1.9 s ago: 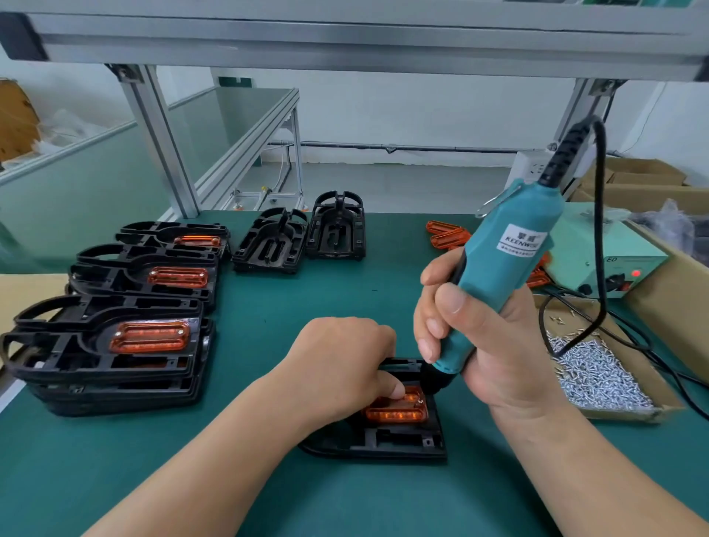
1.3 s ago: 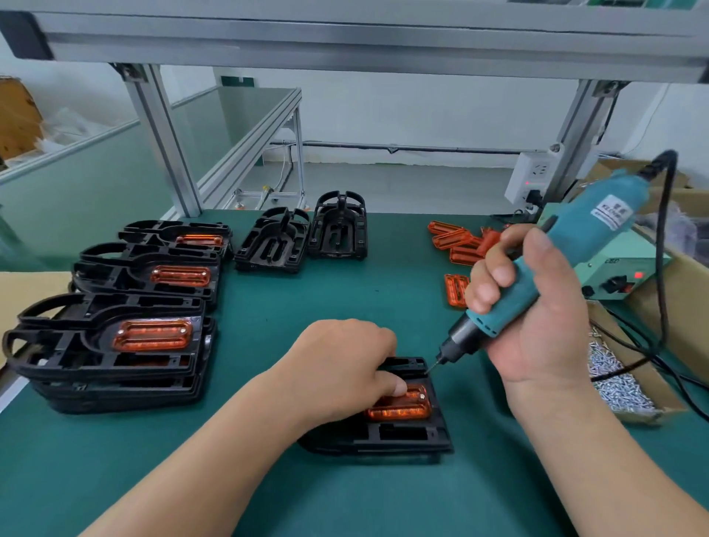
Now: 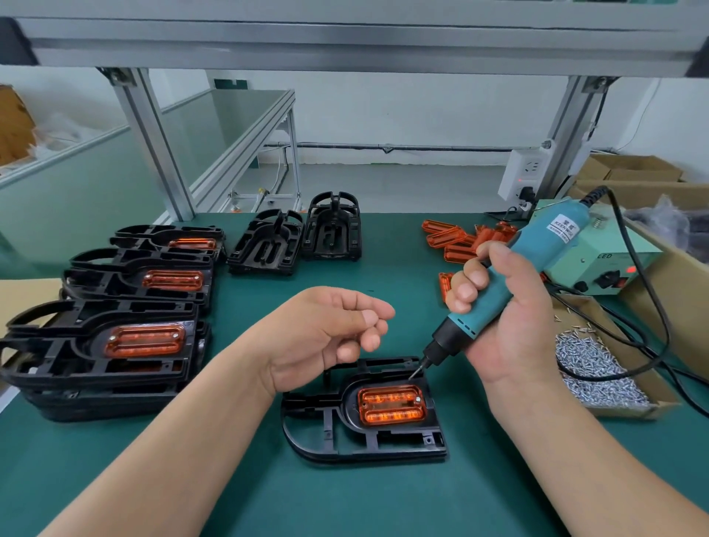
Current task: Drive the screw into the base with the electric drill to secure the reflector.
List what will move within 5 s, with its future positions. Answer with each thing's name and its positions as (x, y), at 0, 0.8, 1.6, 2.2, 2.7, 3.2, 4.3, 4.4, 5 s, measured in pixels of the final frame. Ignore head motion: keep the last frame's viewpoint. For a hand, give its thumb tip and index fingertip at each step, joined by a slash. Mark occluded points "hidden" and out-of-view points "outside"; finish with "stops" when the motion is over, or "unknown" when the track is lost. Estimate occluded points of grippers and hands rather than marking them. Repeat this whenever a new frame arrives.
teal electric screwdriver: (512, 277) (534, 272) (532, 274) (531, 274) (520, 273) (501, 279) (397, 270) (388, 270) (389, 274)
small silver screw: hidden hidden (413, 354) (412, 358) (408, 351) (391, 373) hidden hidden hidden
left hand: (372, 323)/(388, 321) (389, 337)/(389, 331) (403, 352)/(414, 348) (406, 360)/(415, 353) (406, 358)/(411, 339) (381, 333)/(386, 326) (356, 379)/(345, 368) stops
right hand: (483, 251)/(480, 259) (522, 235)/(512, 246) (528, 231)/(512, 246) (526, 232)/(511, 247) (520, 233)/(500, 249) (497, 238)/(476, 256) (350, 282)/(343, 278) (340, 286)/(337, 284) (338, 291)/(331, 285)

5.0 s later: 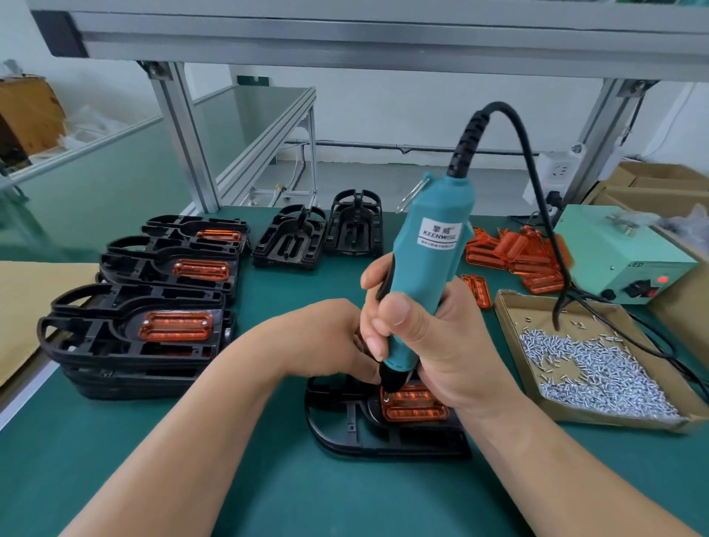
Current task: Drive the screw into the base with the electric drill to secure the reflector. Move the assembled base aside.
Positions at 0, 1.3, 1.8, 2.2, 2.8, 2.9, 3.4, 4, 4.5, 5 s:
teal electric screwdriver: (424, 271) (441, 279) (460, 261) (525, 268) (535, 283) (537, 282) (536, 281) (528, 280) (528, 282) (528, 290)
black base with orange reflector: (384, 413) (385, 428) (386, 430) (392, 424) (360, 421) (353, 410) (198, 243) (145, 259) (156, 258) (179, 236)
left hand: (375, 375)/(368, 363) (383, 380)/(369, 371) (388, 382)/(376, 377) (389, 383)/(394, 370) (368, 374)/(368, 366) (360, 367)/(359, 359) (221, 226)/(230, 218) (146, 225)/(183, 226) (157, 227)/(197, 222) (254, 216)/(239, 228)
right hand: (376, 285)/(363, 280) (383, 284)/(378, 299) (400, 269)/(388, 293) (525, 228)/(496, 247) (548, 240)/(520, 258) (546, 241)/(518, 258) (542, 241)/(519, 258) (533, 239)/(511, 257) (533, 239)/(511, 257) (532, 246)/(509, 263)

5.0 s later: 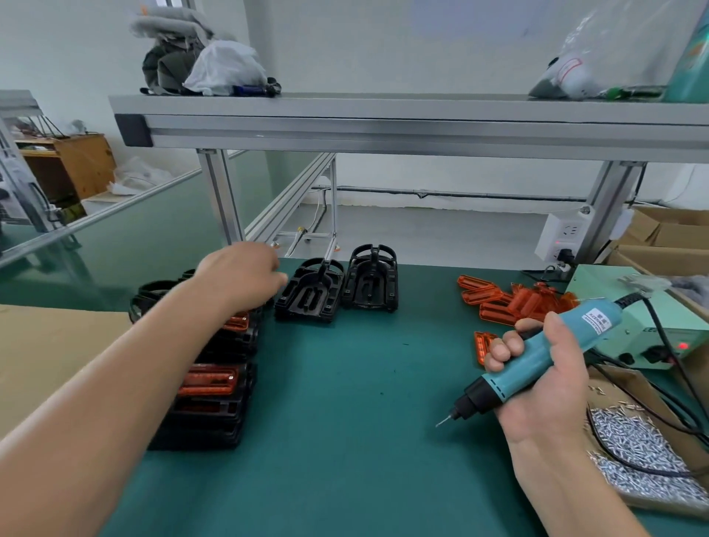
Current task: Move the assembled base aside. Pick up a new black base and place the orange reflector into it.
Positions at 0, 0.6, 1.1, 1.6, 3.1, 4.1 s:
teal electric screwdriver: (537, 357) (529, 359) (527, 361) (531, 359) (604, 350) (585, 352)
black plastic base: (311, 288) (303, 287) (349, 358) (357, 396) (391, 443) (391, 443)
orange reflector: (484, 348) (484, 348) (484, 348) (484, 348) (484, 348) (407, 414)
left hand: (280, 274)/(265, 285) (355, 287)/(341, 303) (357, 320)/(353, 325) (349, 354)/(359, 367) (465, 331)/(441, 342) (395, 393)/(400, 393)
right hand: (539, 314)/(518, 329) (527, 315)/(507, 330) (525, 317)/(508, 332) (528, 317)/(511, 330) (615, 310)/(593, 323) (587, 312)/(568, 325)

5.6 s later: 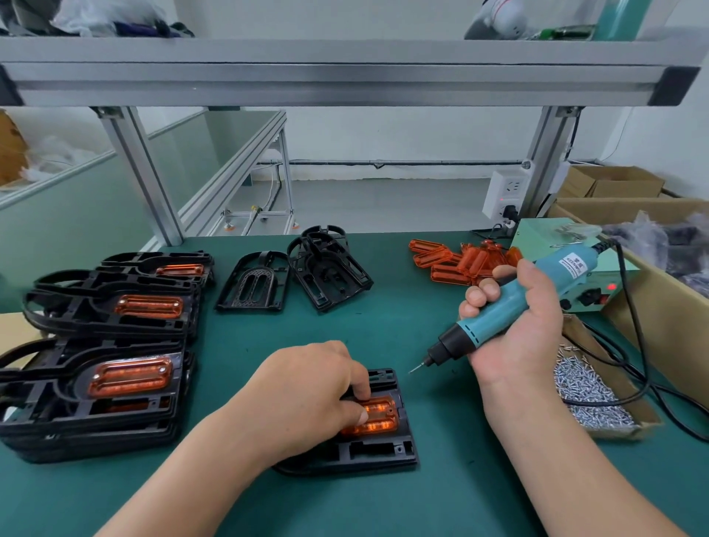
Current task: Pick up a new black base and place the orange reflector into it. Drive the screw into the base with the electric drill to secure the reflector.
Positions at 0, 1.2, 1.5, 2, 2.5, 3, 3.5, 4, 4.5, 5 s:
teal electric screwdriver: (513, 301) (506, 304) (508, 303) (525, 296) (520, 299) (509, 298) (498, 302) (489, 297) (477, 294) (475, 292)
small silver screw: hidden (361, 346) (374, 355) (395, 369) (399, 373) (396, 370) (396, 383) (395, 397) (394, 402) (395, 404)
left hand: (371, 406)/(367, 385) (356, 358)/(374, 351) (363, 356)/(376, 349) (381, 373)/(395, 370) (391, 376)/(404, 369) (383, 375)/(398, 368) (392, 363)/(403, 337) (372, 391)/(368, 367) stops
right hand: (511, 264)/(498, 279) (499, 268)/(487, 280) (505, 266)/(490, 280) (531, 254)/(508, 267) (523, 258)/(502, 271) (512, 252)/(491, 270) (502, 257)/(478, 276) (470, 261)/(459, 280) (446, 272)/(440, 287) (440, 274)/(436, 288)

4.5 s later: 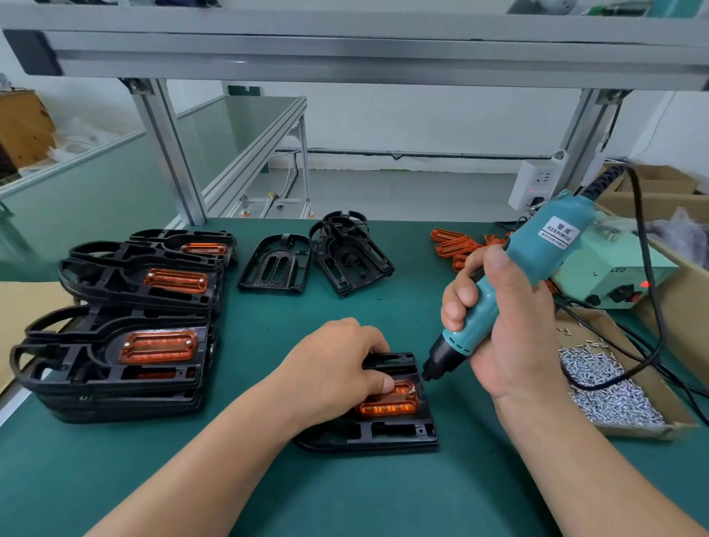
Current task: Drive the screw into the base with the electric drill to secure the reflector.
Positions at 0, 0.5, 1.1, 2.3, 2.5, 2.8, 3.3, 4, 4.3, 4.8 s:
teal electric screwdriver: (512, 279) (510, 276) (418, 273) (575, 256) (625, 270) (646, 279) (652, 286) (647, 285) (643, 280) (580, 274)
black plastic base: (366, 412) (364, 414) (362, 415) (380, 433) (396, 439) (401, 426) stops
small silver screw: (413, 387) (414, 390) (411, 391) (435, 417) stops
left hand: (394, 378)/(387, 354) (392, 378)/(387, 355) (391, 380)/(384, 353) (412, 396)/(405, 370) (427, 381)/(412, 361) (457, 355)/(461, 360) (552, 387)/(532, 385) (554, 372)/(557, 381) (512, 320)/(529, 332) (405, 344)/(412, 351)
right hand: (480, 255)/(472, 271) (474, 256)/(467, 272) (372, 275)/(377, 288) (584, 215)/(544, 237) (658, 229)/(614, 244) (679, 240)/(636, 255) (676, 248)/(639, 262) (667, 247)/(634, 261) (664, 246)/(631, 260) (598, 232)/(564, 246)

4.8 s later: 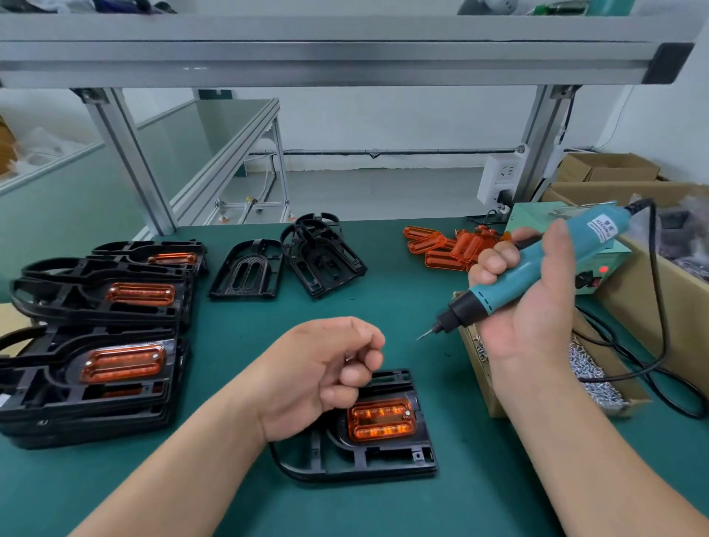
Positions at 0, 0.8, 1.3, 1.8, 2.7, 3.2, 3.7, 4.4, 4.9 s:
teal electric screwdriver: (534, 264) (519, 269) (508, 269) (498, 272) (497, 277) (443, 290) (417, 288) (358, 284) (375, 299)
black plastic base: (354, 432) (354, 432) (354, 432) (354, 432) (354, 432) (342, 432) (337, 437) (332, 442) (338, 439)
small silver screw: hidden (399, 360) (395, 364) (388, 358) (382, 357) (349, 409) (334, 420) (335, 422) hidden
left hand: (372, 343)/(379, 349) (387, 367)/(400, 376) (385, 370)/(391, 384) (378, 360)/(382, 372) (383, 364)/(387, 352) (348, 378)/(344, 358) (348, 384)/(341, 378) (330, 372)/(311, 380) (339, 368)/(319, 376)
right hand: (548, 222)/(517, 238) (536, 225)/(499, 244) (521, 226)/(482, 243) (511, 231)/(474, 248) (513, 233)/(479, 253) (425, 262)/(404, 278) (379, 290)/(362, 287) (298, 303)/(325, 328) (324, 315)/(316, 313)

